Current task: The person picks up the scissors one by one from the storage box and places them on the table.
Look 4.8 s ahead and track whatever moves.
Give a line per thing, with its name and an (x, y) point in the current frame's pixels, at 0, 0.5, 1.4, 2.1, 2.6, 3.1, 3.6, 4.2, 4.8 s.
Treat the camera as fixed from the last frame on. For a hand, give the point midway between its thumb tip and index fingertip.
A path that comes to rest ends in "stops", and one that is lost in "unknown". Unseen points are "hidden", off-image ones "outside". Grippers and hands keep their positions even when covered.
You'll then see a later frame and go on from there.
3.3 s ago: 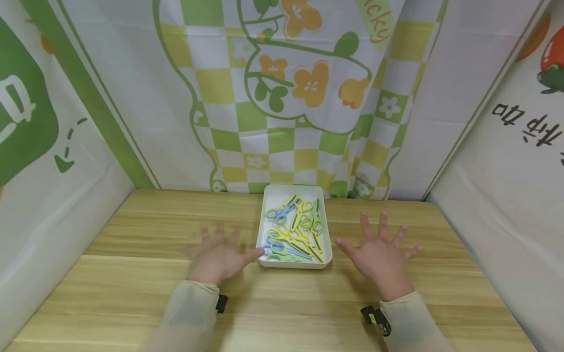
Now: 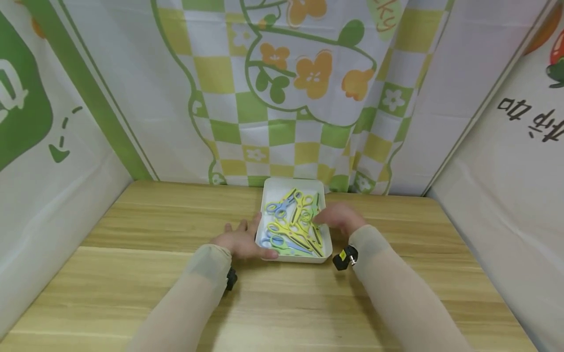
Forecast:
green scissors: (314, 212) (312, 224) (312, 225) (315, 227) (320, 219) (325, 215) (333, 216) (356, 223) (378, 232)
right hand: (308, 219) (310, 222) (313, 234) (316, 230) (322, 226) (319, 225) (334, 227) (355, 232) (377, 240)

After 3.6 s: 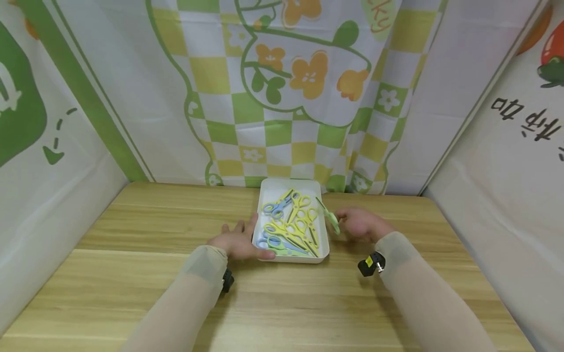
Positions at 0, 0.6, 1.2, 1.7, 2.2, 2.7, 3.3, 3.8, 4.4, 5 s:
green scissors: (330, 216) (352, 223) (374, 233) (396, 237) (413, 241) (411, 247) (405, 257) stops
right hand: (331, 227) (352, 232) (373, 239) (394, 244) (411, 246) (409, 251) (407, 253) (404, 251) (402, 249) (399, 243)

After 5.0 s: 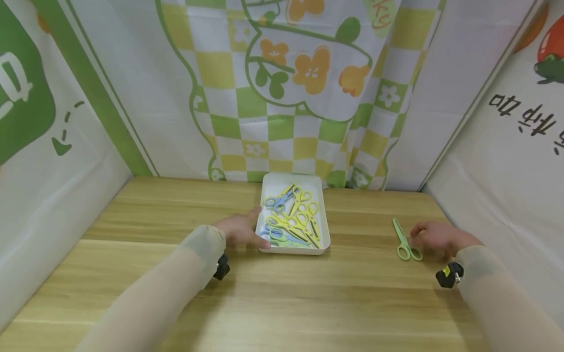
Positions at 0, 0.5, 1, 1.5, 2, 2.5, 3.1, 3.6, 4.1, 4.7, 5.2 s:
yellow scissors: (298, 202) (298, 202) (298, 202) (298, 202) (298, 202) (298, 202) (298, 202) (292, 209) (292, 211) stops
right hand: (399, 237) (398, 234) (383, 214) (323, 190) (293, 208) (288, 215) (293, 200) (280, 194) (280, 197) (287, 192) (288, 192)

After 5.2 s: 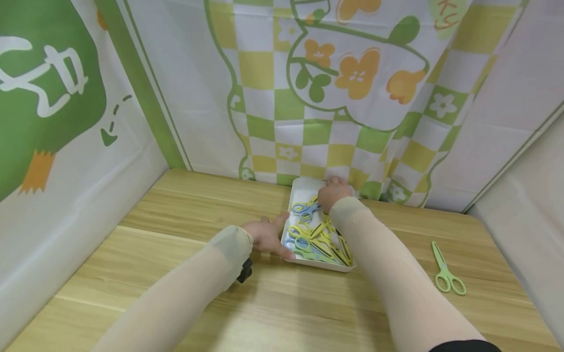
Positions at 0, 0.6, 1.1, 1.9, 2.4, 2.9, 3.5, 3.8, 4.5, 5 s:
yellow scissors: (324, 224) (330, 229) (331, 230) (328, 216) (333, 212) (354, 213) (402, 226) (411, 236) (406, 258) (404, 259)
right hand: (318, 199) (323, 207) (326, 214) (328, 207) (335, 209) (359, 214) (406, 230) (415, 239) (412, 259) (392, 259)

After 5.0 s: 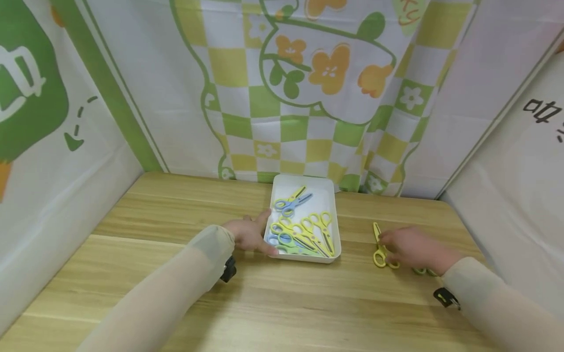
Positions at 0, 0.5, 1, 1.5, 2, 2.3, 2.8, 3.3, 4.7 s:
yellow scissors: (382, 247) (387, 247) (396, 248) (395, 248) (398, 249) (392, 239) stops
right hand: (371, 248) (376, 254) (382, 256) (385, 255) (381, 241) (375, 234) (349, 214) (313, 222) (285, 215)

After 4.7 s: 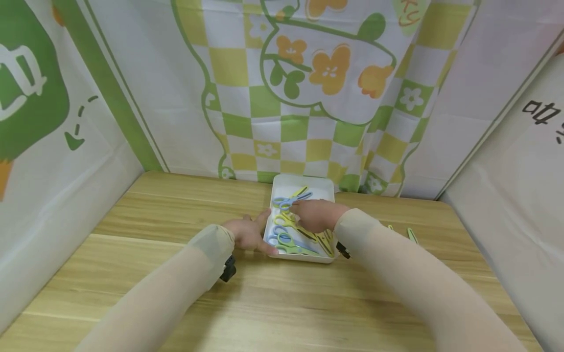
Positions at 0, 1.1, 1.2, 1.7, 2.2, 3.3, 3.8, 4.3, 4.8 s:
blue scissors: (292, 201) (299, 213) (299, 212) (299, 213) (298, 214) (329, 195) (358, 214) (375, 225) (372, 240)
right hand: (285, 215) (301, 212) (300, 213) (301, 216) (303, 211) (336, 203) (360, 221) (376, 226) (376, 240)

